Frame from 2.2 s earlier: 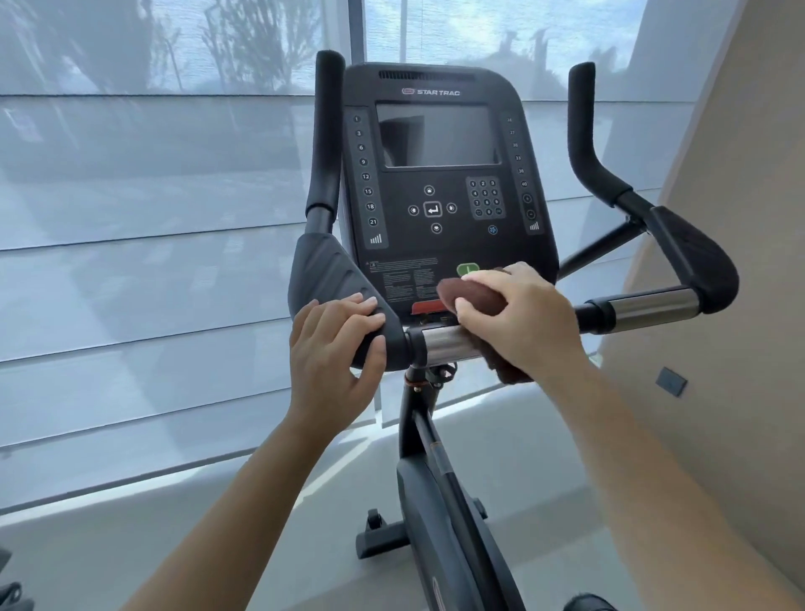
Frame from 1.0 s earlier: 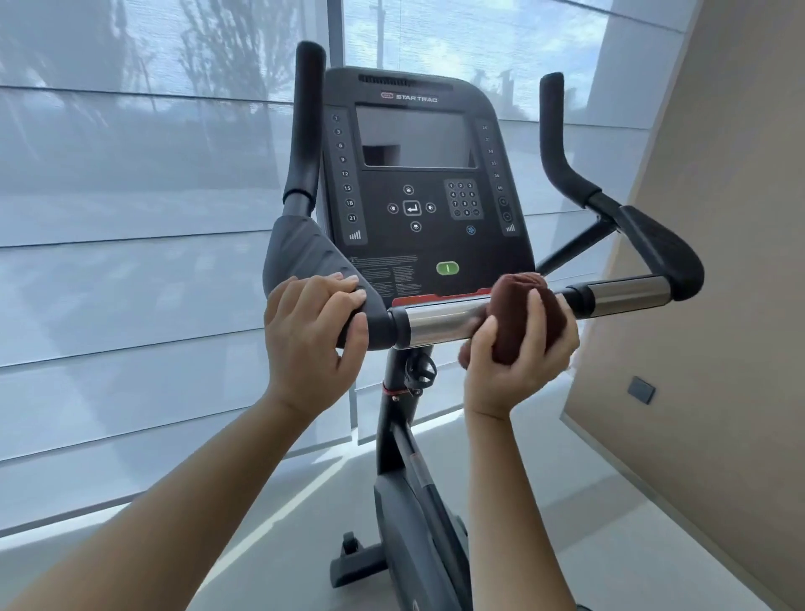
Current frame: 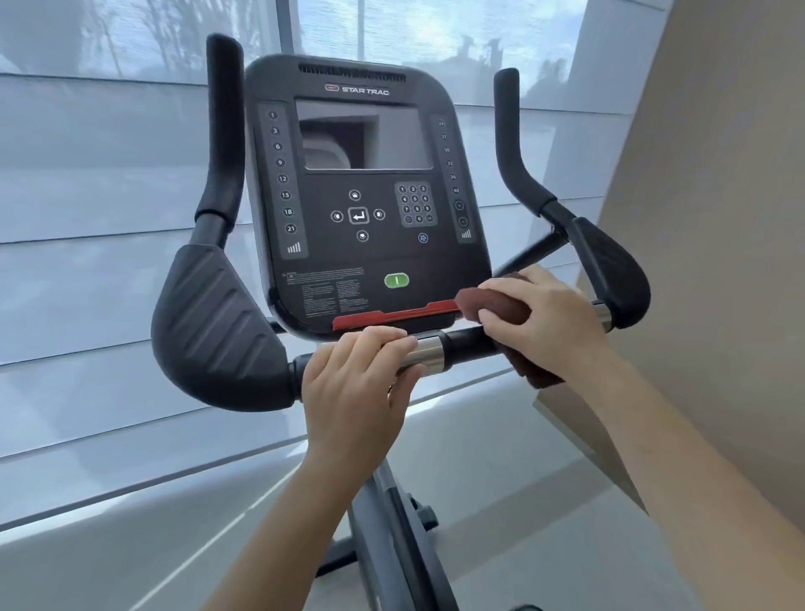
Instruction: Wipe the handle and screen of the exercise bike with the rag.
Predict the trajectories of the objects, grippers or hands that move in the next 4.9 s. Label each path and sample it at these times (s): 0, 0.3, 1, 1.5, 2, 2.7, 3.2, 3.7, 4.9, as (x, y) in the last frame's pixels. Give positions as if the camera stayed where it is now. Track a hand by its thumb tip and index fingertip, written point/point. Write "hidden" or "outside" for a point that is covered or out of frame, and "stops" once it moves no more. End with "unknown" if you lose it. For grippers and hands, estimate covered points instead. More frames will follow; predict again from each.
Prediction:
brown folded rag: (506, 317) (459, 332) (592, 325) (591, 308) (562, 307) (534, 313) (545, 330) (554, 344) (482, 385)
left hand: (414, 353)/(406, 346) (418, 347)/(409, 346) (423, 354)/(412, 344) (490, 342)/(487, 335) (488, 342)/(484, 335) (488, 338)/(483, 331) (489, 339)/(487, 331) (489, 334)/(488, 331) (452, 385)/(464, 364)
right hand: (479, 306)/(473, 277) (440, 323)/(442, 290) (577, 313)/(593, 292) (574, 300)/(575, 270) (540, 302)/(531, 275) (513, 303)/(498, 282) (526, 325)/(547, 299) (527, 336)/(562, 323) (447, 379)/(486, 351)

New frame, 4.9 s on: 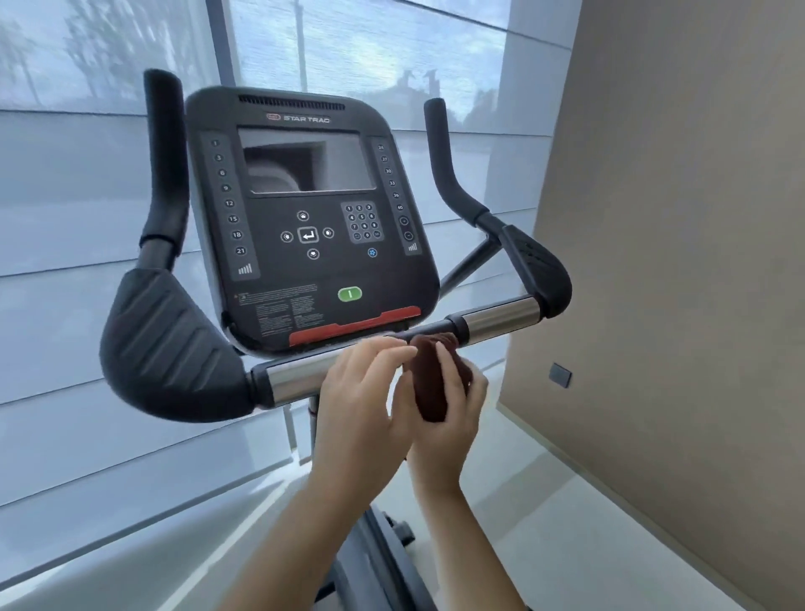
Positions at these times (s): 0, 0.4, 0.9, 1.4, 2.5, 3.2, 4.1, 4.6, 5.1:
brown folded rag: (433, 375) (398, 542) outside hidden outside (773, 347) (552, 271) (564, 266) (541, 237)
left hand: (404, 375)/(413, 356) (289, 562)/(293, 525) outside unknown
right hand: (401, 373)/(434, 344) (365, 526)/(402, 464) outside unknown

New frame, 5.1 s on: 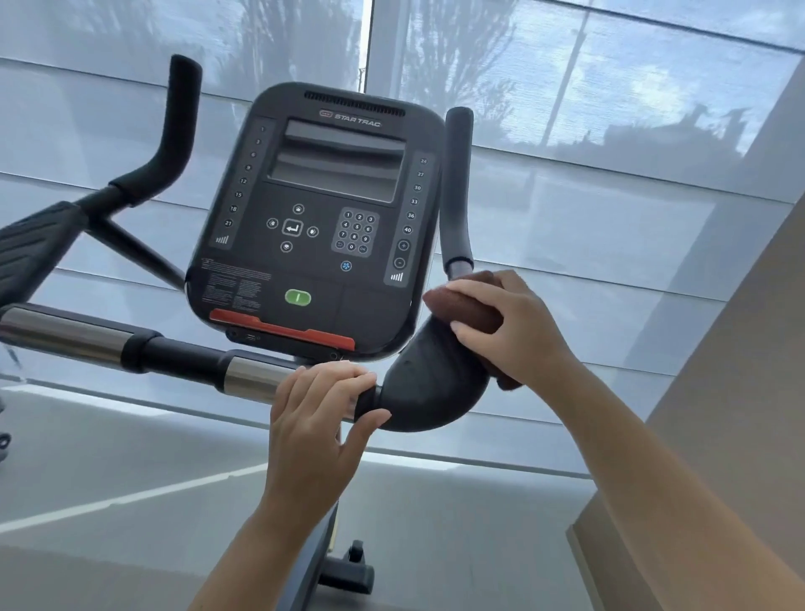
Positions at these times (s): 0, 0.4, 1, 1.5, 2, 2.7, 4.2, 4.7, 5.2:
brown folded rag: (474, 316) (507, 307) (509, 384) (462, 425) (460, 311) (430, 357) (488, 136) (488, 180) (492, 242)
left hand: (382, 397)/(368, 382) (388, 395)/(368, 380) (389, 398)/(370, 380) (380, 399)/(369, 382) (378, 398)/(371, 378) (378, 399)/(366, 381) (462, 257)/(456, 223) (460, 256)/(454, 233) (451, 260)/(448, 245)
right hand: (455, 322)/(441, 281) (487, 302)/(494, 261) (505, 369)/(534, 353) (452, 407)/(497, 403) (439, 315)/(435, 278) (411, 360)/(398, 317) (476, 132)/(486, 110) (472, 177)/(481, 153) (471, 246)/(463, 218)

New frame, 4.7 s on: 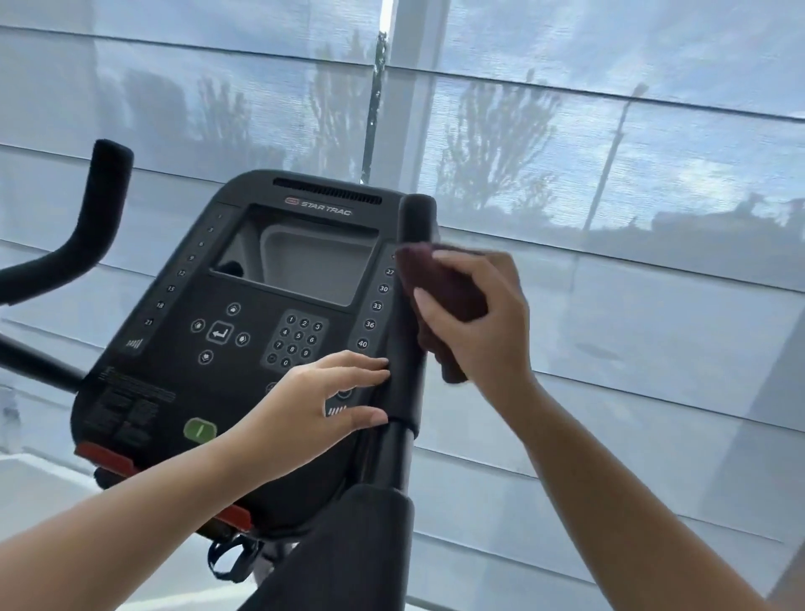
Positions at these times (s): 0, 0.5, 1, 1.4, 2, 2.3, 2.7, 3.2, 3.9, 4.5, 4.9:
brown folded rag: (447, 297) (448, 395) (404, 327) (412, 362) (447, 288) (441, 368) (459, 253) (450, 421) (465, 371) (453, 356) (445, 344)
left hand: (391, 416)/(398, 369) (384, 417)/(386, 388) (386, 416)/(375, 387) (388, 415)/(378, 390) (390, 413)/(398, 367) (394, 414)/(398, 366) (398, 411)/(395, 372) (408, 408)/(408, 379) (394, 405)/(402, 376) (390, 403)/(398, 367) (382, 406)/(399, 371)
right hand: (421, 291)/(434, 258) (420, 394)/(402, 354) (394, 341)/(382, 307) (393, 364)/(385, 326) (423, 279)/(436, 243) (416, 359)/(427, 324) (443, 246)/(459, 216) (430, 408)/(442, 368) (444, 370)/(455, 333) (438, 355)/(446, 322) (432, 341)/(444, 309)

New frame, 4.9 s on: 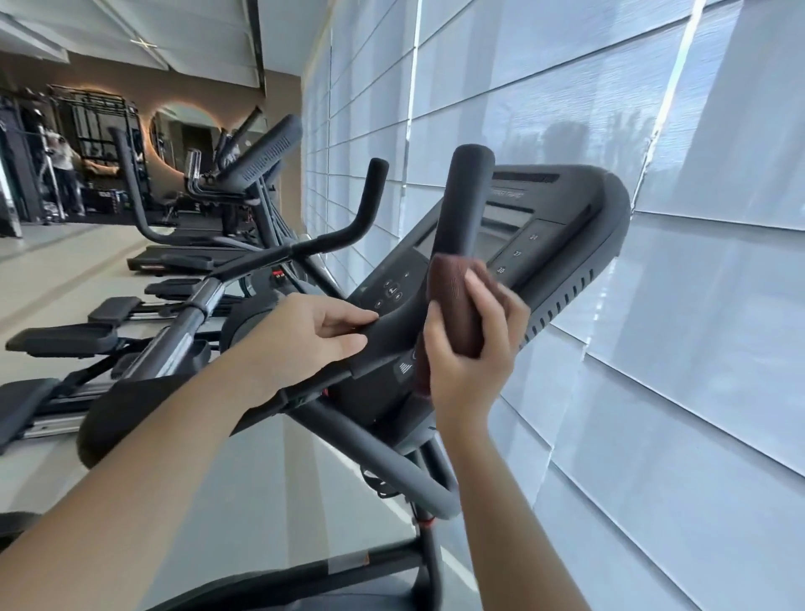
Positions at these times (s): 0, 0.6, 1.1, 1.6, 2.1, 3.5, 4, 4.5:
brown folded rag: (455, 315) (449, 319) (498, 226) (508, 232) (490, 265) (498, 261) (486, 260) (475, 260)
left hand: (361, 341)/(381, 316) (368, 337)/(381, 313) (418, 301)/(441, 276) (411, 304)/(438, 280) (414, 302)/(406, 279) (447, 294)/(377, 285) (458, 297)/(391, 281) (432, 302)/(429, 278)
right hand: (435, 304)/(464, 275) (424, 305)/(458, 285) (487, 212)/(508, 182) (493, 228)/(516, 195) (475, 260)/(492, 226) (492, 248)/(503, 222) unknown

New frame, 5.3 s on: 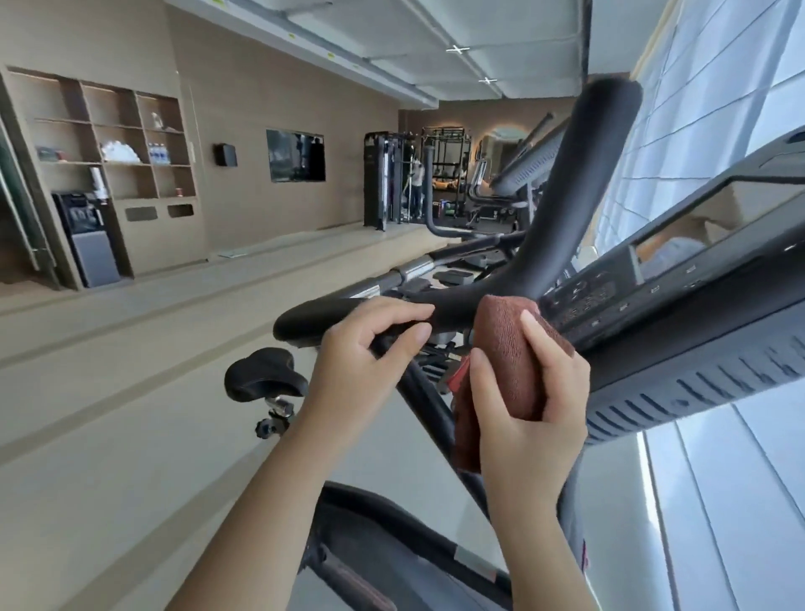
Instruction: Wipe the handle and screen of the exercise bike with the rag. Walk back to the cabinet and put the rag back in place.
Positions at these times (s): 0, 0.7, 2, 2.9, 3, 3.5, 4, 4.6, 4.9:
brown folded rag: (507, 368) (15, 472) (20, 294) (39, 246) (54, 241) (85, 221) (67, 207) (104, 197) (107, 195)
left hand: (422, 331)/(436, 305) outside outside (15, 248)/(14, 246) (31, 244)/(30, 242) (71, 226)/(68, 223) (56, 211)/(53, 208) (94, 200)/(93, 198) (97, 197)/(96, 196)
right hand: (474, 356)/(521, 314) outside (5, 295)/(10, 278) (30, 245)/(33, 235) (45, 241)/(48, 232) (78, 221)/(80, 215) (61, 207)/(63, 201) (99, 196)/(102, 192) (102, 195)/(104, 191)

